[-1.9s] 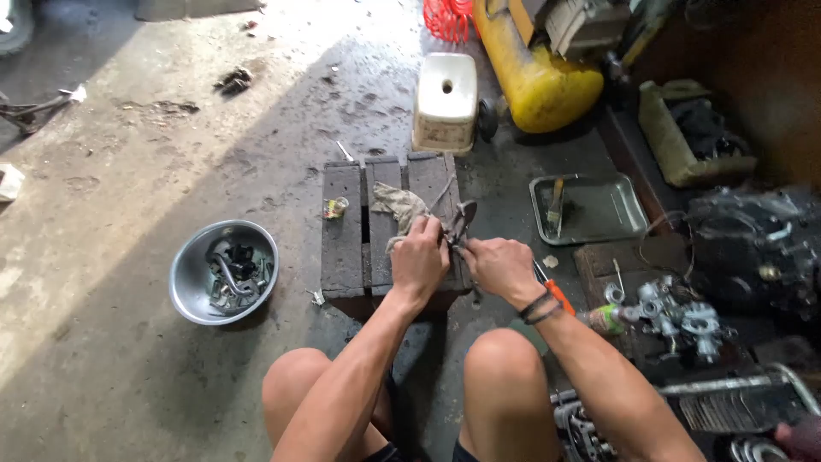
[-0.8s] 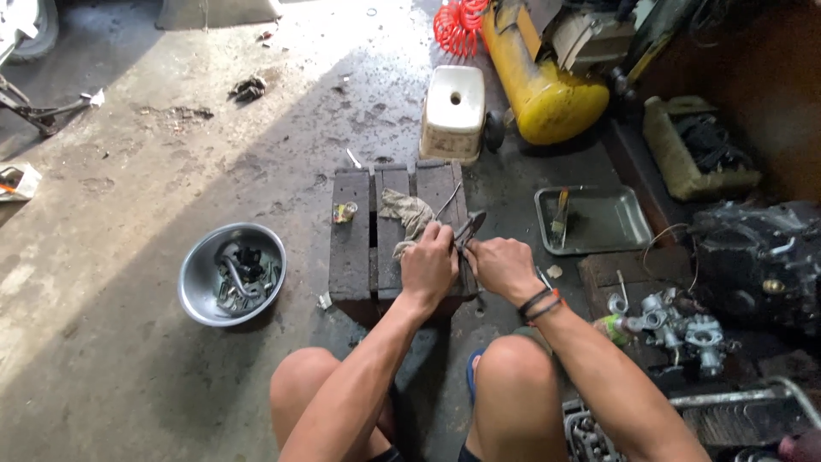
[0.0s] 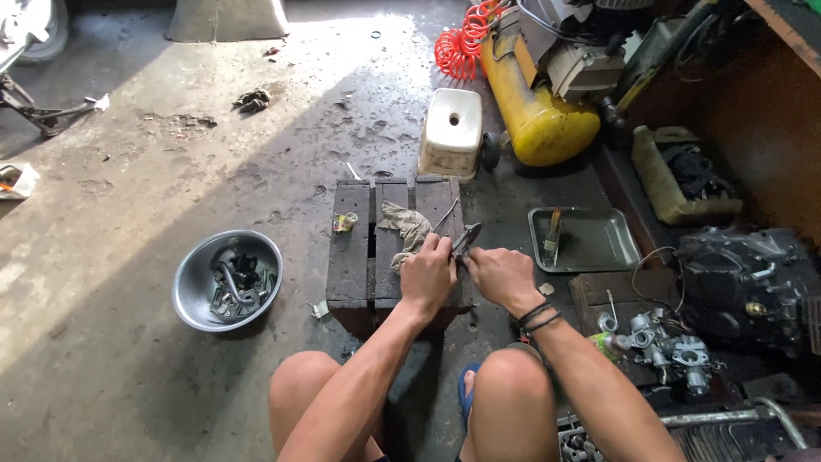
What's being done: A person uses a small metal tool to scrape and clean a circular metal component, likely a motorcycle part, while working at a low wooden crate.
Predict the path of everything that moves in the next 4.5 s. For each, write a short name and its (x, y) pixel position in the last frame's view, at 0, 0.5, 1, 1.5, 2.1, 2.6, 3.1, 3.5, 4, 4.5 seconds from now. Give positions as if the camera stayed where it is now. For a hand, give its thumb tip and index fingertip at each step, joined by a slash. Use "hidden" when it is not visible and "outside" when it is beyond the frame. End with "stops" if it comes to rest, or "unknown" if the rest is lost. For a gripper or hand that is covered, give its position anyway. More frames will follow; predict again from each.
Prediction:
round slotted metal plate: (464, 241) (465, 243) (462, 241) (457, 241) (453, 239) (454, 238) (452, 218) (456, 227) (439, 243) (425, 239)
small metal scraping tool: (464, 258) (462, 261) (462, 260) (459, 260) (462, 250) (453, 254) (504, 200) (490, 213) (467, 224) (454, 248)
left hand: (452, 261)/(446, 253) (451, 261)/(447, 252) (449, 260)/(444, 253) (441, 259)/(436, 251) (438, 255)/(433, 251) (440, 256)/(434, 254) (437, 232)/(427, 230) (423, 214)/(431, 223) (416, 215)/(441, 198) (393, 208)/(423, 194)
right hand: (468, 261)/(477, 264) (464, 265)/(473, 270) (467, 269)/(476, 271) (468, 266)/(476, 269) (462, 261)/(470, 264) (457, 260)/(467, 265) (513, 206)/(514, 212) (497, 216)/(488, 221) (473, 226)/(471, 230) (461, 254)/(460, 253)

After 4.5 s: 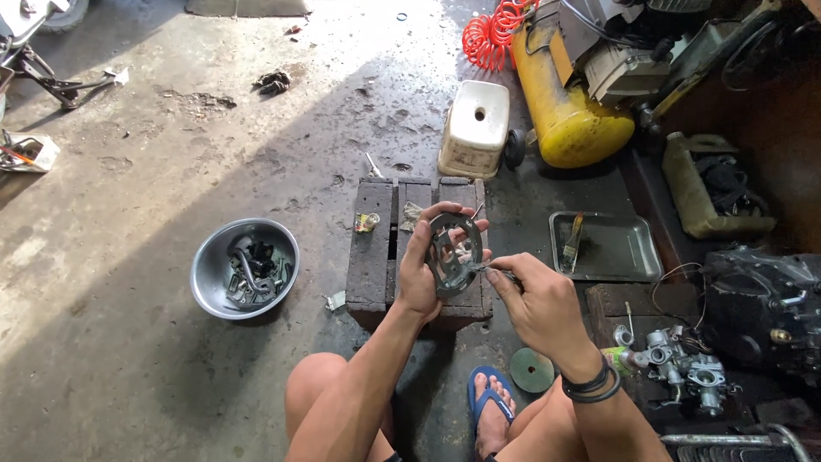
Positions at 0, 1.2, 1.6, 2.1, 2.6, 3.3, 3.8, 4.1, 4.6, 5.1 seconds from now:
round slotted metal plate: (454, 254) (466, 252) (474, 253) (474, 250) (473, 255) (467, 262) (466, 268) (473, 244) (473, 238) (463, 234)
small metal scraping tool: (482, 266) (474, 258) (480, 258) (478, 266) (479, 282) (478, 290) (473, 281) (489, 250) (477, 243) (480, 267)
left hand: (423, 221)/(454, 207) (462, 238)/(477, 219) (473, 244)/(488, 224) (466, 246)/(485, 223) (466, 248)/(486, 226) (470, 262)/(487, 230) (459, 268)/(481, 240) (462, 241)/(485, 216) (463, 235)/(484, 213) (440, 221)/(467, 202)
right hand: (490, 273)/(489, 270) (471, 275)/(479, 280) (482, 271)/(487, 274) (474, 280)/(477, 280) (466, 286)/(468, 287) (469, 302)/(478, 297) (473, 294)/(478, 291) (485, 257)/(493, 253) (476, 254)/(485, 257) (469, 268)/(470, 271)

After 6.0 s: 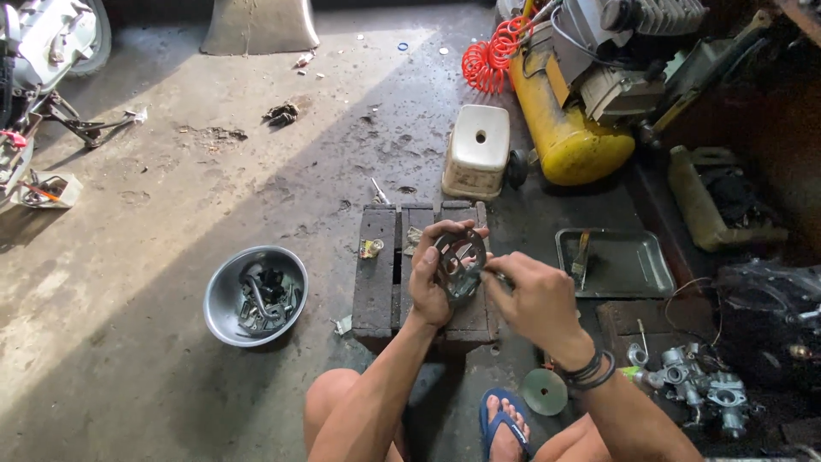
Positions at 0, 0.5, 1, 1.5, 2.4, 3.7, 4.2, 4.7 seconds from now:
small metal scraping tool: (482, 269) (480, 286) (471, 286) (466, 291) (466, 285) (476, 283) stops
right hand: (481, 273)/(485, 272) (469, 287)/(472, 285) (465, 289)/(468, 287) (461, 291)/(463, 293) (460, 289)/(464, 291) (472, 289)/(476, 291) stops

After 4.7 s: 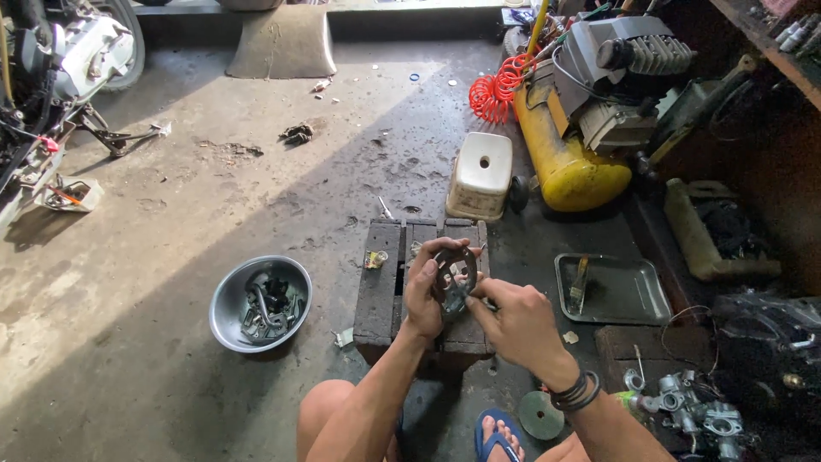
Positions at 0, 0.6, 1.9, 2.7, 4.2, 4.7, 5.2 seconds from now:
round slotted metal plate: (453, 280) (454, 283) (386, 298) (303, 314) (367, 301) (399, 260) (383, 276)
small metal scraping tool: (472, 296) (474, 288) (461, 260) (390, 288) (397, 307) (416, 274) (419, 276)
left hand: (432, 262)/(455, 245) (442, 270)/(464, 252) (362, 264)/(387, 252) (267, 284)/(292, 269) (311, 262)/(370, 248) (396, 277)/(395, 267) (360, 265)/(367, 277)
right hand: (469, 300)/(472, 305) (476, 293)/(477, 290) (471, 268)/(467, 267) (393, 291)/(392, 287) (403, 311)/(395, 311) (420, 278)/(413, 280) (424, 285)/(426, 282)

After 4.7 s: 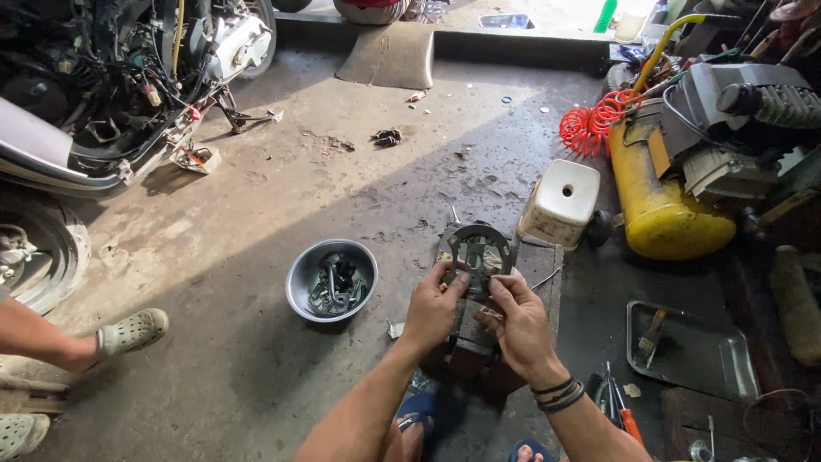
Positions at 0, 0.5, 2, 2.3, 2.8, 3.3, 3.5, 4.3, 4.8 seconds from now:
round slotted metal plate: (478, 261) (462, 271) (482, 280) (486, 281) stops
left hand: (473, 275)/(473, 266) (445, 255)/(445, 269) (463, 268)/(466, 286) (466, 269)/(466, 286) (465, 269)/(471, 287) (468, 269)/(470, 286) (469, 270)/(471, 288) (470, 271)/(469, 286) (477, 274)/(471, 288)
right hand: (495, 282)/(488, 282) (497, 289)/(500, 287) (490, 292)/(492, 295) (486, 296)/(488, 301) (503, 283)/(503, 290) (495, 291)/(497, 298) (498, 289)/(500, 296) (496, 299)/(499, 306) (497, 297)/(501, 299)

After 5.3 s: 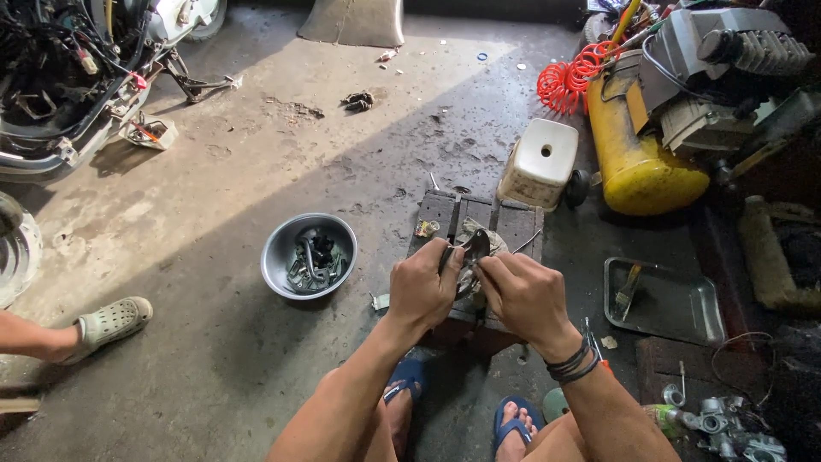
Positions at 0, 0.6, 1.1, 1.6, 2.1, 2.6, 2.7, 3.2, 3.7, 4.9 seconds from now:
round slotted metal plate: (472, 257) (472, 255) (470, 252) (447, 249) (466, 248) (465, 244) (461, 236) (429, 256) (431, 260) (440, 260)
small metal scraping tool: (473, 262) (471, 265) (463, 273) (498, 245) (499, 244) (501, 240) (502, 242) (454, 264) (447, 263) (471, 260)
left hand: (461, 250)/(451, 266) (467, 257)/(452, 269) (461, 253)/(449, 266) (426, 227)/(436, 242) (431, 226)/(417, 199) (456, 262)/(458, 258) (446, 256)/(447, 247) (429, 241)/(425, 242) (431, 249)/(426, 254) (432, 243)/(432, 246)
right hand: (477, 271)/(482, 273) (472, 272)/(476, 276) (463, 282)/(466, 289) (505, 250)/(500, 258) (505, 256)/(500, 256) (508, 248)/(501, 253) (510, 248)/(502, 254) (462, 271)/(463, 266) (458, 267)/(458, 269) (477, 263)/(479, 263)

